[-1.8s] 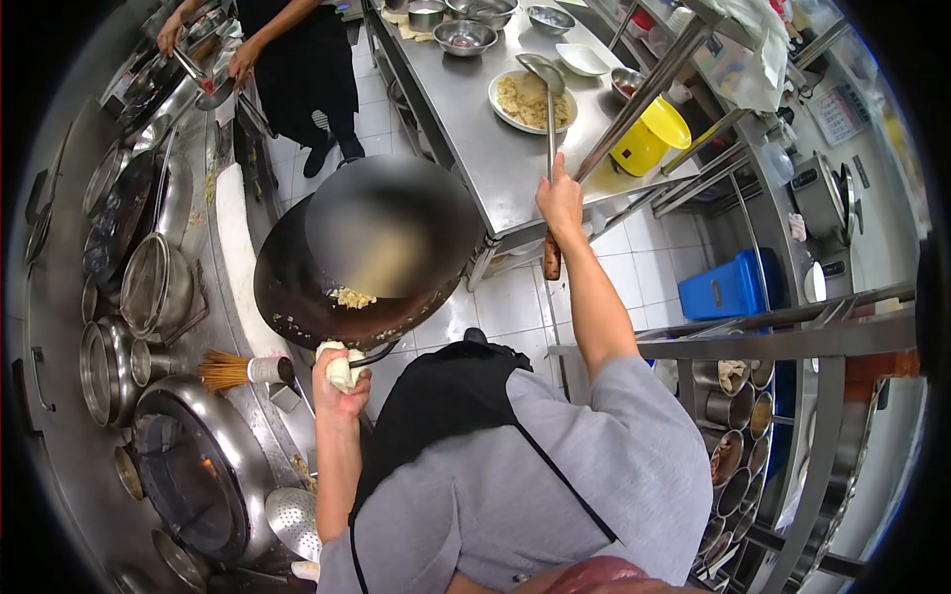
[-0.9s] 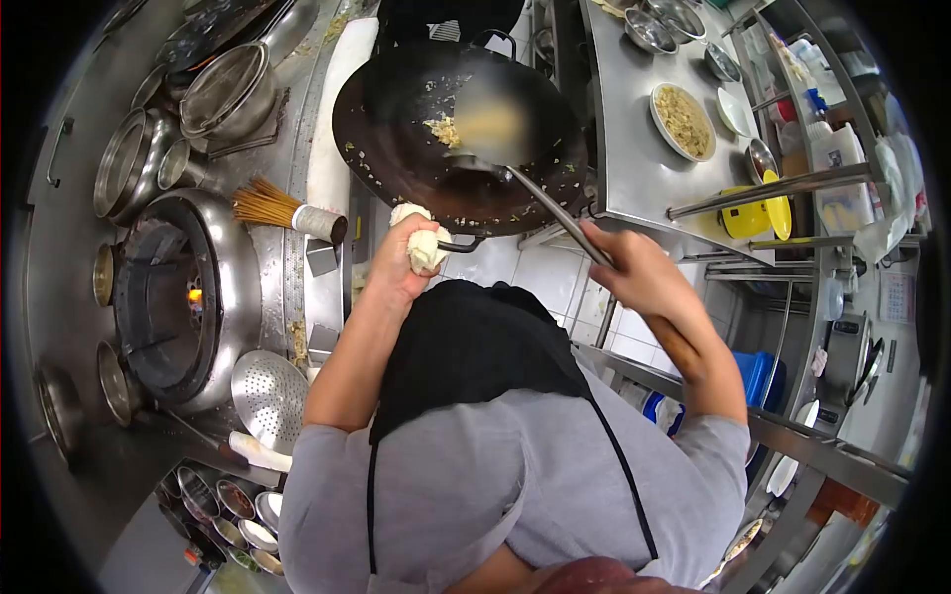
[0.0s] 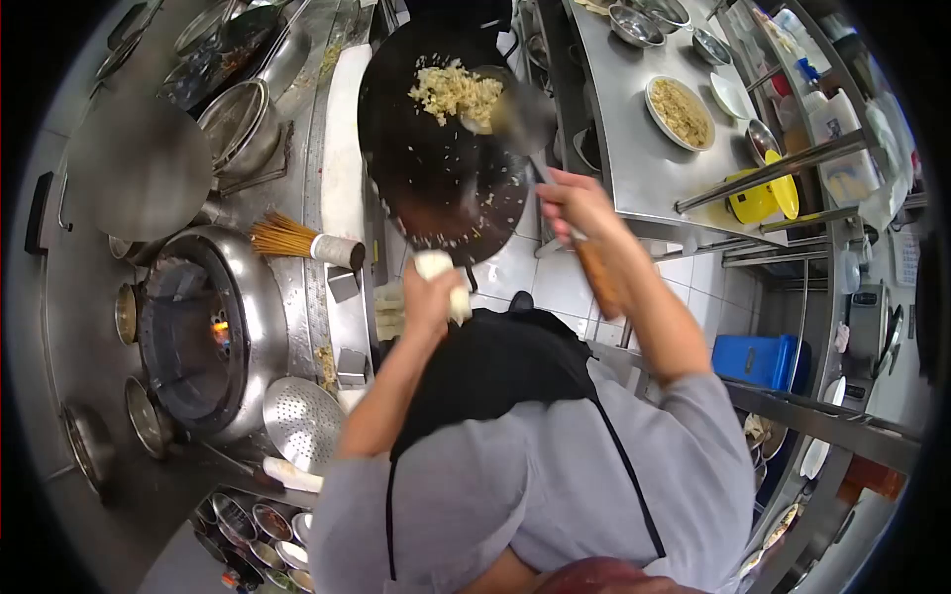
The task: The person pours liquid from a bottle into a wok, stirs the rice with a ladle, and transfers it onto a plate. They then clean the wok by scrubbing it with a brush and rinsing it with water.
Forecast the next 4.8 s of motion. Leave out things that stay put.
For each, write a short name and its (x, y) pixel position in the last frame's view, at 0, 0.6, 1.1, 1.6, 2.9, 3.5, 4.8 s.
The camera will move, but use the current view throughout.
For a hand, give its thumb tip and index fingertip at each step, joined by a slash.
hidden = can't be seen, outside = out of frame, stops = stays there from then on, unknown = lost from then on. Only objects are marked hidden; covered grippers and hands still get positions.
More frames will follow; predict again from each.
large black wok: (446, 146) (472, 189) (458, 176) (335, 182) (185, 349) (190, 359) (191, 348)
steel ladle with wooden handle: (542, 181) (578, 219) (542, 150) (710, 138) (707, 146) (325, 181) (114, 310)
folded pale yellow cloth: (443, 282) (440, 274) (400, 247) (285, 341) (230, 438) (262, 379) (330, 435)
left hand: (454, 274)/(441, 255) (450, 259)/(445, 256) (402, 226)/(402, 226) (283, 321)/(293, 319) (213, 417)/(227, 408) (240, 376)/(247, 370) (315, 444)/(318, 424)
right hand: (540, 183)/(536, 183) (590, 231)/(583, 226) (583, 176)/(557, 162) (704, 146)/(701, 140) (681, 172)/(683, 167) (386, 237)/(375, 221) (125, 314)/(128, 308)

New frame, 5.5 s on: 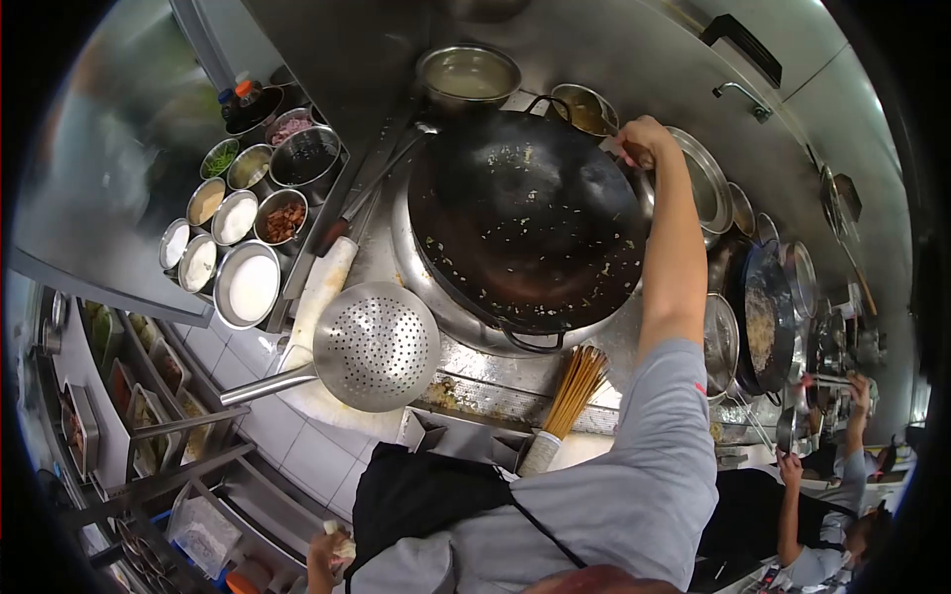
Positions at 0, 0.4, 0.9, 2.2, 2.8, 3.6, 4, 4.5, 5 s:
steel ladle with wooden handle: (624, 148) (621, 141) (644, 153) (573, 382) (675, 203) (691, 317) (575, 397) (519, 364) (633, 300)
folded pale yellow cloth: (342, 546) (322, 512) (325, 516) (275, 412) (309, 486) (524, 283) (509, 338) (412, 360) (289, 453)
perforated steel skimmer: (376, 346) (376, 346) (376, 346) (373, 347) (358, 340) (567, 224) (539, 277) (497, 227) (337, 324)
left hand: (347, 536)/(344, 534) (327, 507)/(329, 507) (335, 509)/(331, 506) (283, 426)/(270, 399) (312, 498)/(311, 464) (536, 266)/(534, 280) (522, 330)/(522, 338) (416, 391)/(407, 343) (280, 460)/(295, 421)
right hand: (618, 140)/(621, 143) (603, 121)/(606, 124) (636, 192)/(639, 189) (595, 429)/(577, 408) (640, 214)/(644, 217) (709, 340)/(706, 350) (553, 446)/(560, 414) (482, 437)/(519, 393) (585, 335)/(614, 312)

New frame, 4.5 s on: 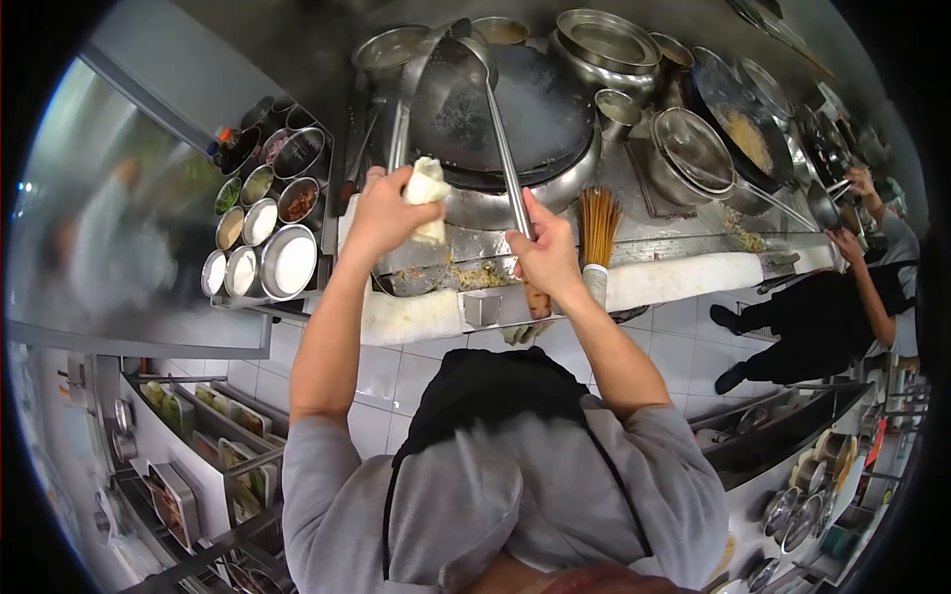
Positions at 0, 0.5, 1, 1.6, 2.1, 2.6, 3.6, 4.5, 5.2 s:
steel ladle with wooden handle: (507, 163) (572, 98) (607, 41) (599, 47) (537, 165) (466, 156) (460, 156) (469, 167) (451, 152)
folded pale yellow cloth: (426, 193) (362, 360) (342, 372) (386, 203) (500, 136) (422, 151) (443, 181) (434, 187) (434, 182)
perforated steel skimmer: (434, 71) (367, 218) (399, 251) (377, 235) stops
bamboo wok brush: (597, 245) (597, 245) (597, 245) (597, 245) (597, 245) (619, 234) (507, 135) (488, 129) (489, 96)
left hand: (438, 213)/(419, 187) (354, 362)/(361, 334) (337, 370)/(338, 355) (357, 192)/(394, 176) (487, 124)/(536, 132) (414, 145)/(451, 141) (425, 160)/(458, 172) (410, 172)/(454, 169) (411, 164)/(455, 169)
right hand: (510, 236)/(524, 195) (551, 135)/(568, 118) (587, 50)/(588, 55) (628, 41)/(626, 50) (572, 189)/(564, 197) (620, 290)/(646, 252) (550, 152)/(535, 136) (537, 152)/(526, 138) (524, 120)/(523, 113)

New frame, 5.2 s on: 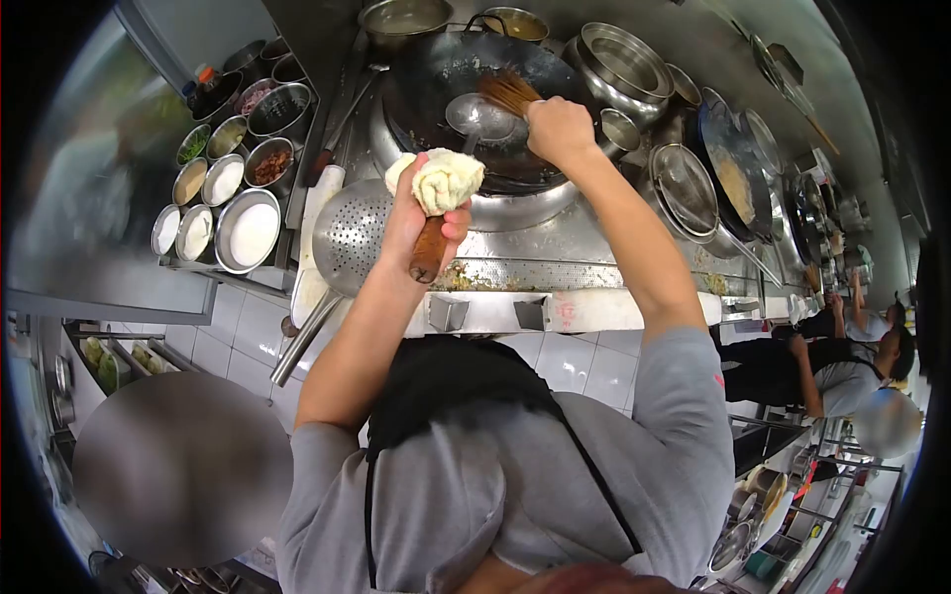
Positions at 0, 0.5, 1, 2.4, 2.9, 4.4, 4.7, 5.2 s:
steel ladle with wooden handle: (467, 151) (469, 149) (481, 166) (477, 157) (397, 131) (395, 147) (378, 140) (383, 152)
folded pale yellow cloth: (440, 180) (444, 184) (430, 174) (455, 168) (363, 196) (345, 216) (340, 214) (336, 211)
bamboo wok brush: (514, 97) (536, 123) (513, 102) (523, 119) (602, 98) (600, 37) (595, 94) (589, 131)
left hand: (419, 154)/(466, 171) (445, 158)/(454, 178) (421, 162)/(458, 163) (439, 137)/(481, 157) (366, 210)/(354, 184) (327, 232)/(336, 205) (326, 230)/(328, 203) (314, 222)/(322, 201)
right hand: (539, 129)/(540, 121) (566, 151)/(563, 147) (533, 144)/(526, 129) (551, 149)/(548, 140) (626, 131)/(629, 115) (624, 62)/(630, 42) (629, 117)/(627, 110) (621, 118)/(622, 102)

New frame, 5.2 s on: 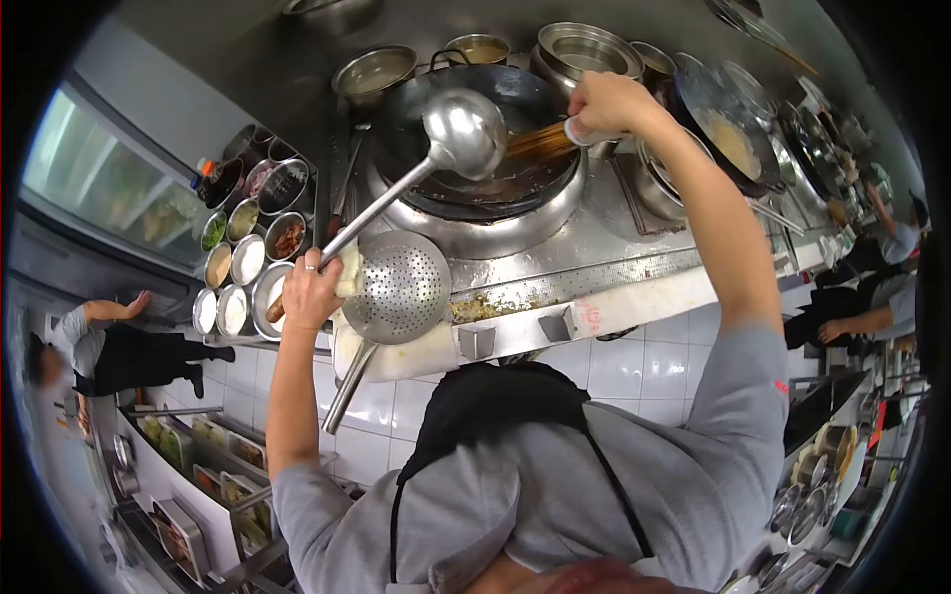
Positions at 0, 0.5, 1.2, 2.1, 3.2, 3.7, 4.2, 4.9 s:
large black wok: (475, 146) (475, 146) (475, 146) (475, 146) (475, 146) (475, 146) (458, 146) (447, 144)
steel ladle with wooden handle: (374, 211) (358, 199) (353, 191) (407, 207) (619, 260) (412, 233) stops
folded pale yellow cloth: (349, 270) (352, 272) (361, 279) (380, 312) (635, 298) (452, 314) (390, 344) (360, 373)
bamboo wok brush: (550, 140) (548, 129) (527, 149) (541, 100) (680, 253) (499, 87) (442, 106) (435, 157)
left hand: (332, 284)/(335, 264) (357, 283)/(343, 263) (376, 284)/(358, 270) (398, 325)/(390, 296) (644, 302)/(634, 286) (460, 316)/(458, 291) (392, 342)/(401, 325) (358, 368)/(368, 348)
right hand: (578, 116)/(576, 100) (582, 140)/(582, 132) (561, 160)/(565, 154) (601, 124)/(591, 116) (690, 329)/(679, 285) (515, 120)/(520, 99) (459, 134)/(464, 122) (457, 170)/(456, 147)

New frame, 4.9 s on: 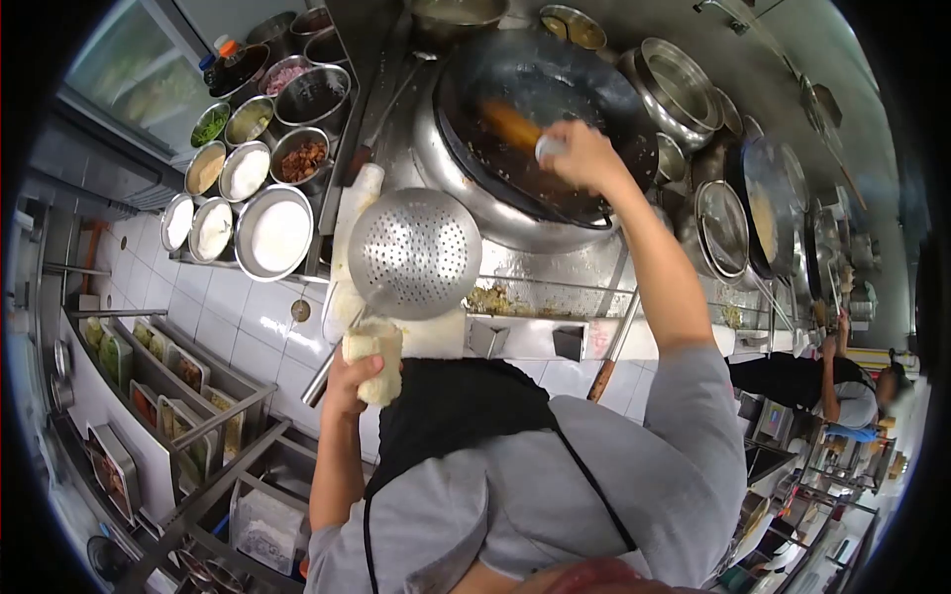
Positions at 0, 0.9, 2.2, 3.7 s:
large black wok: (542, 126) (568, 138) (549, 124) (560, 128)
folded pale yellow cloth: (376, 361) (427, 328) (602, 255) (564, 222)
bamboo wok brush: (523, 134) (570, 198) (606, 107) (545, 102)
left hand: (382, 361)/(385, 328) (448, 335)/(434, 302) (595, 269)/(595, 241) (566, 203)/(564, 204)
right hand: (545, 161)/(548, 133) (606, 229)/(594, 201) (621, 141)/(620, 127) (564, 118)/(563, 107)

